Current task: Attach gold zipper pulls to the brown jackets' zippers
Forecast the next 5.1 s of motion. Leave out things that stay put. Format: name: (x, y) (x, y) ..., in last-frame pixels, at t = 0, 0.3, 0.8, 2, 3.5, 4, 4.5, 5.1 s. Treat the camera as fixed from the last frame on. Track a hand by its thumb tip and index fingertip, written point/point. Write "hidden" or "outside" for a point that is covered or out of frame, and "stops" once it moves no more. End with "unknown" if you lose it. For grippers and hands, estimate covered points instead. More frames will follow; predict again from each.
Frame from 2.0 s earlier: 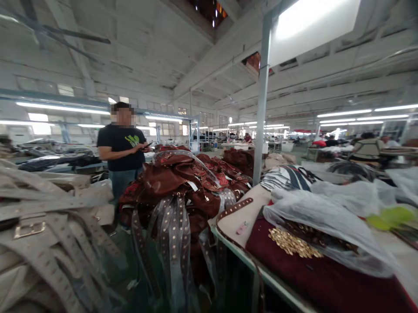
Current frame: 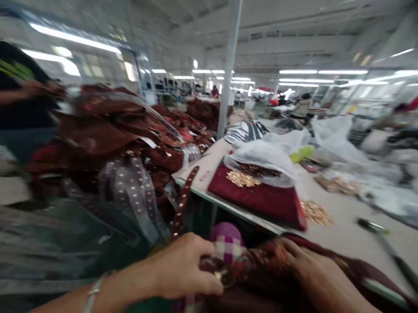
brown leather jacket with gold zipper: (261, 283) (249, 282) (249, 277) (252, 279) hidden hidden (259, 251) (259, 254)
brown strip zipper pull: hidden hidden hidden hidden hidden (276, 177) (269, 236) (269, 246)
left hand: (225, 295)/(213, 287) (218, 261)/(207, 259) (203, 253)/(200, 251) (243, 279)/(247, 281) unknown

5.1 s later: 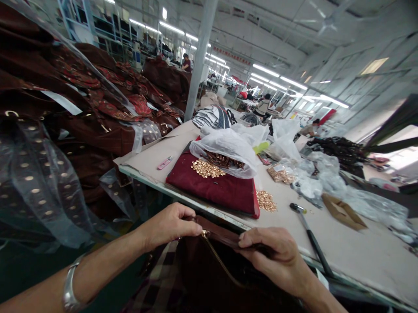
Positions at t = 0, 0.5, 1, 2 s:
brown leather jacket with gold zipper: (219, 270) (240, 273) (237, 236) hidden
brown strip zipper pull: (225, 237) (239, 257) (226, 209) (230, 204)
yellow-tipped hammer with black handle: (310, 234) (310, 234) (310, 234) (309, 225)
left hand: (203, 229)/(192, 234) (211, 228)/(198, 236) (227, 203)/(235, 194) unknown
right hand: (246, 247)/(243, 250) (255, 241)/(249, 230) (235, 206)/(235, 208) (312, 233)/(312, 228)

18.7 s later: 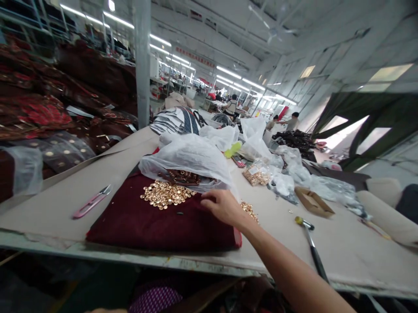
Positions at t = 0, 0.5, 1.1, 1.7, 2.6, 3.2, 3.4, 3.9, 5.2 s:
brown leather jacket with gold zipper: hidden hidden outside hidden outside (204, 286) (205, 279) (214, 283) (203, 294)
brown strip zipper pull: hidden (201, 184) (206, 244) outside outside (205, 227) (208, 224) stops
right hand: (204, 203)/(200, 200) (199, 183)/(204, 186) (175, 295)/(184, 276) outside outside (204, 224)/(202, 229) (214, 226)/(209, 224) (317, 258)/(318, 262) unknown

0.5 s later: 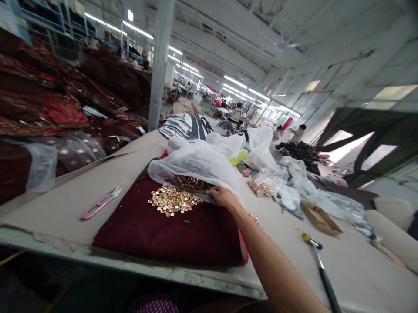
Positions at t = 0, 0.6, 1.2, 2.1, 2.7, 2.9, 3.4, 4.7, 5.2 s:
brown leather jacket with gold zipper: hidden outside hidden hidden (213, 306) (215, 298) (223, 303) outside (228, 305)
brown strip zipper pull: (208, 191) (218, 259) outside outside (212, 238) (216, 235) stops
yellow-tipped hammer with black handle: (322, 270) (322, 270) (322, 270) (322, 270) (322, 270) (322, 270) (323, 271) hidden (328, 263)
right hand: (207, 190)/(211, 194) outside/(197, 295) unknown

